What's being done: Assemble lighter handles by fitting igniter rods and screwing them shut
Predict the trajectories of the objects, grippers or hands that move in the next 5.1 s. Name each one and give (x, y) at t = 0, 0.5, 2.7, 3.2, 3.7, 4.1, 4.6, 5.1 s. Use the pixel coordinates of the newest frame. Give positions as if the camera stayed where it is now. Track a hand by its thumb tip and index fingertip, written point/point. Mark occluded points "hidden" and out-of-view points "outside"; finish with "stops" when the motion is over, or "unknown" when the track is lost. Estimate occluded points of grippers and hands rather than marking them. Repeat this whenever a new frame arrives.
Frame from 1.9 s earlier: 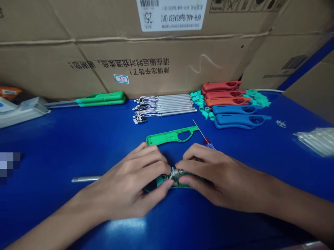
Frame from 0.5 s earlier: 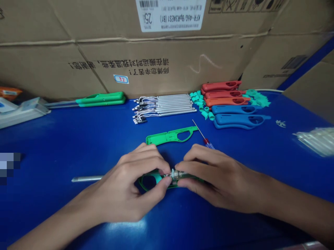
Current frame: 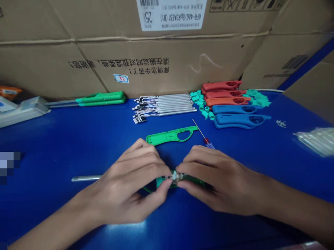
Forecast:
green lighter handle half with metal rod and trigger: (160, 183) (160, 183) (160, 183) (160, 183) (160, 183) (167, 176) (163, 179) (162, 182)
clear gas tank with white valve: (179, 176) (179, 177) (188, 166) (187, 165) (184, 171) (180, 174) (177, 175) (176, 176)
right hand: (182, 183)/(179, 179) (183, 185)/(181, 180) (186, 172)/(181, 166) (185, 171)/(181, 165) (187, 178)/(190, 178) (196, 177)/(187, 177) (192, 174)/(182, 178) (190, 178)/(180, 180)

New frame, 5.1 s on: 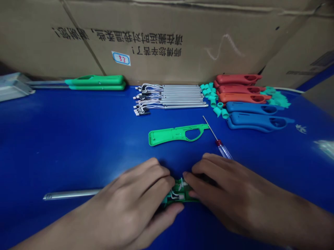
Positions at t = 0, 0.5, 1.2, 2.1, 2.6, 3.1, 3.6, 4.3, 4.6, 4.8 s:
green lighter handle half with metal rod and trigger: (171, 196) (171, 198) (172, 198) (176, 200) (175, 201) (175, 204) (174, 206) (168, 205) (168, 200) (167, 200)
left hand: (178, 202)/(178, 189) (178, 203)/(178, 190) (178, 201)/(181, 192) (170, 191)/(179, 194) (169, 190)/(180, 194) (168, 192)/(177, 197) (168, 193)/(179, 197) (179, 213)/(174, 193) (179, 201)/(172, 189) (178, 202)/(172, 189)
right hand: (203, 189)/(187, 188) (201, 191)/(187, 188) (200, 192)/(191, 190) (202, 193)/(188, 190) (200, 194)/(189, 192) (198, 195)/(188, 194) (195, 197)/(191, 198) (194, 193)/(189, 191) stops

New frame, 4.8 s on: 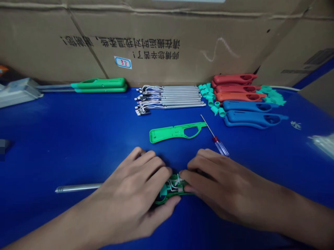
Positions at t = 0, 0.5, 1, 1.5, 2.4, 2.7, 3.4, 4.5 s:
green lighter handle half with metal rod and trigger: (167, 190) (166, 190) (167, 190) (172, 190) (174, 188) (174, 183) (173, 183) (172, 178)
clear gas tank with white valve: (180, 181) (179, 180) (179, 179) (180, 178) (184, 179) (191, 176) (189, 176) (190, 172)
left hand: (177, 192)/(171, 181) (177, 190)/(172, 181) (177, 192)/(172, 183) (175, 193)/(176, 189) (174, 195)/(183, 190) (175, 192)/(183, 189) (176, 191)/(182, 187) (174, 189)/(180, 186)
right hand: (194, 184)/(186, 183) (195, 183)/(183, 183) (193, 185)/(183, 183) (194, 184)/(185, 185) (207, 174)/(183, 187) (199, 170)/(189, 177) (197, 173)/(193, 180) unknown

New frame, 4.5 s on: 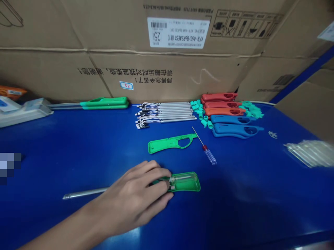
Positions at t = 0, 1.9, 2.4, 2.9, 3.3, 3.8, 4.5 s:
left hand: (169, 194)/(174, 190) (163, 196)/(152, 185) (164, 195)/(152, 185) (169, 198)/(154, 187) (169, 214)/(157, 187) (151, 182)/(154, 188) (148, 181)/(154, 186)

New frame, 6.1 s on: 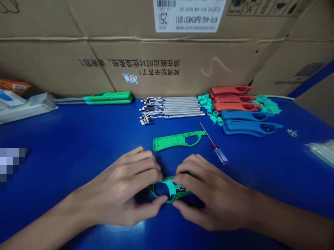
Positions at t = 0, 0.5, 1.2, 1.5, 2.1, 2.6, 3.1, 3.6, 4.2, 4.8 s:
green lighter handle half with metal rod and trigger: (172, 188) (172, 188) (172, 190) (168, 186) (171, 188) (172, 188) (172, 188) (170, 180) (173, 182) (173, 182)
green handle cover half: (178, 140) (178, 140) (178, 140) (178, 140) (178, 140) (178, 140) (178, 140) (178, 140) (180, 131) (201, 163)
left hand: (163, 191)/(164, 186) (164, 184)/(167, 185) (172, 203)/(170, 188) (167, 196)/(165, 186) (169, 196)/(181, 187) (170, 195)/(177, 189) (169, 194)/(178, 183) (169, 191)/(178, 176) (156, 160)/(156, 158) (169, 181)/(182, 161)
right hand: (178, 199)/(174, 187) (177, 201)/(175, 189) (179, 201)/(175, 190) (191, 190)/(185, 186) (191, 180)/(186, 187) (190, 181)/(186, 188) (192, 181)/(186, 188) (200, 146)/(193, 141) (208, 137)/(204, 141) (189, 195)/(186, 194)

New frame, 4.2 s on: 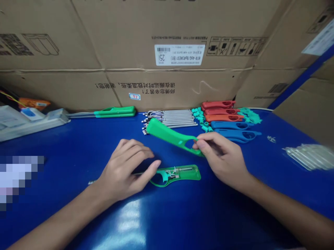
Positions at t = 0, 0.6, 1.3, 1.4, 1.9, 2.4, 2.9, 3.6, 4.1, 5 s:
green handle cover half: (175, 138) (191, 162) (177, 167) (176, 168) (175, 173) (175, 168) (174, 168) (174, 168) (173, 168) (178, 170)
left hand: (157, 162)/(157, 161) (167, 177)/(176, 161) (162, 182)/(167, 163) (162, 183)/(166, 166) (163, 190)/(167, 170) (160, 180)/(165, 160) (159, 179)/(163, 166) (159, 178)/(163, 166) (161, 181)/(161, 168) (156, 163)/(164, 163)
right hand: (196, 143)/(194, 146) (181, 185)/(179, 184) (192, 173)/(188, 159) (191, 175)/(188, 161) (191, 180)/(190, 171) (190, 175)/(189, 168) (189, 176)/(188, 169) (188, 176)/(186, 168) (188, 176)/(188, 168) (182, 184)/(172, 169)

